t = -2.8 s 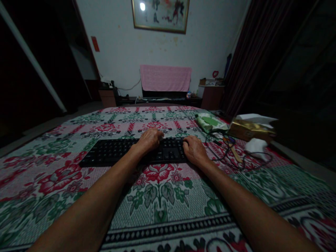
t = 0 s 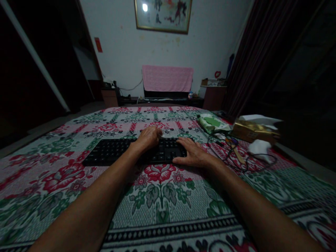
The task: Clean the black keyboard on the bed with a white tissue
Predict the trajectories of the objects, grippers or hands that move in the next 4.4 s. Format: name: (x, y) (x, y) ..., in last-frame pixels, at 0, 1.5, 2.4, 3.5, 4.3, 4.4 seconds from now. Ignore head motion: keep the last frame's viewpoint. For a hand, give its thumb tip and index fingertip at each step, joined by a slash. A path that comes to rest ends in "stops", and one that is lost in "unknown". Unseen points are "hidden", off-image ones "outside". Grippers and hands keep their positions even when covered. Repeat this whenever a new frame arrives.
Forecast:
small white tissue wad: (160, 136) (156, 137) (148, 136) (145, 139) (149, 138) (154, 138)
left hand: (157, 136)/(161, 135) (150, 139)/(157, 138) (145, 136)/(151, 135) (142, 140)/(147, 138) (145, 139)/(150, 138) (151, 139)/(155, 138)
right hand: (174, 161)/(175, 143) (174, 161)/(175, 142) (174, 161)/(175, 142) (169, 164)/(167, 142) stops

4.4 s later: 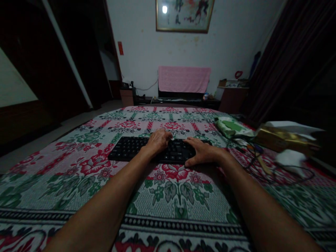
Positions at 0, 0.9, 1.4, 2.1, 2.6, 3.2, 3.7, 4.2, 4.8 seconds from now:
small white tissue wad: (171, 138) (163, 140) (163, 140) (171, 143) (174, 144) (178, 144) (180, 146) (179, 150) (167, 150)
left hand: (168, 138)/(172, 138) (158, 141)/(164, 140) (160, 141)/(164, 140) (166, 142)/(172, 142) (169, 143)/(174, 142) (173, 143)/(177, 143) (175, 145)/(178, 145) (174, 148)/(180, 149) (161, 150)/(167, 149)

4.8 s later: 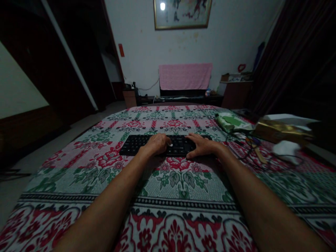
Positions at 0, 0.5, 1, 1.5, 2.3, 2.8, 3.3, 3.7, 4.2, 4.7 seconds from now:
small white tissue wad: (171, 145) (170, 145) (170, 145) (174, 147) (176, 146) (177, 148) (175, 149) (177, 150) (179, 154) (174, 152)
left hand: (165, 145)/(170, 145) (166, 145)/(169, 145) (165, 146)/(169, 146) (169, 148)/(173, 148) (172, 146)/(176, 146) (173, 147)/(177, 147) (171, 148)/(175, 148) (172, 150)/(177, 150) (179, 152)/(182, 153) (170, 150)/(174, 151)
right hand: (187, 158)/(185, 138) (186, 158)/(183, 139) (188, 144)/(184, 140) (191, 144)/(185, 140) stops

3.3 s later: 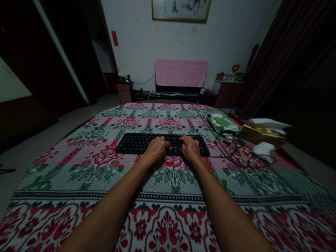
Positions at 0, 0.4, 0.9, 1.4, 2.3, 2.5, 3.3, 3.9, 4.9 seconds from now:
small white tissue wad: (169, 148) (171, 149) (173, 152) (168, 150) (166, 145) (164, 144) (165, 142) (163, 141) (163, 137)
left hand: (166, 147)/(169, 147) (167, 149)/(171, 149) (173, 151)/(175, 152) (165, 148)/(169, 150) (161, 145)/(165, 142) (160, 143)/(163, 143) (160, 143)/(164, 141) (158, 141)/(162, 140) (160, 137)/(164, 136)

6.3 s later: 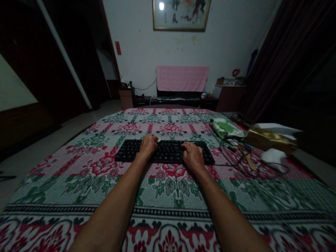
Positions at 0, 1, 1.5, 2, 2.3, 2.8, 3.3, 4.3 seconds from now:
small white tissue wad: (157, 141) (152, 139) (150, 139) (151, 139) (154, 140) (162, 142) (162, 144) (154, 144)
left hand: (154, 140)/(158, 139) (150, 139)/(153, 138) (147, 140)/(151, 138) (148, 141)/(152, 138) (152, 141)/(155, 139) (159, 142)/(163, 142) (157, 144)/(161, 143) (149, 144)/(154, 144)

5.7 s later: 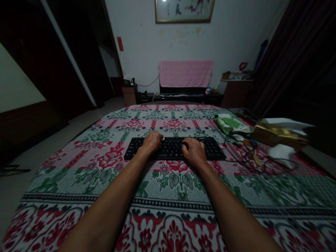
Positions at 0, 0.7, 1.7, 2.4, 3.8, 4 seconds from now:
small white tissue wad: (162, 138) (167, 144) (169, 147) (157, 146) (153, 139) (156, 139)
left hand: (157, 140)/(162, 138) (162, 145)/(167, 143) (163, 148)/(168, 147) (152, 146)/(156, 145) (150, 140)/(153, 139) (152, 139)/(156, 137)

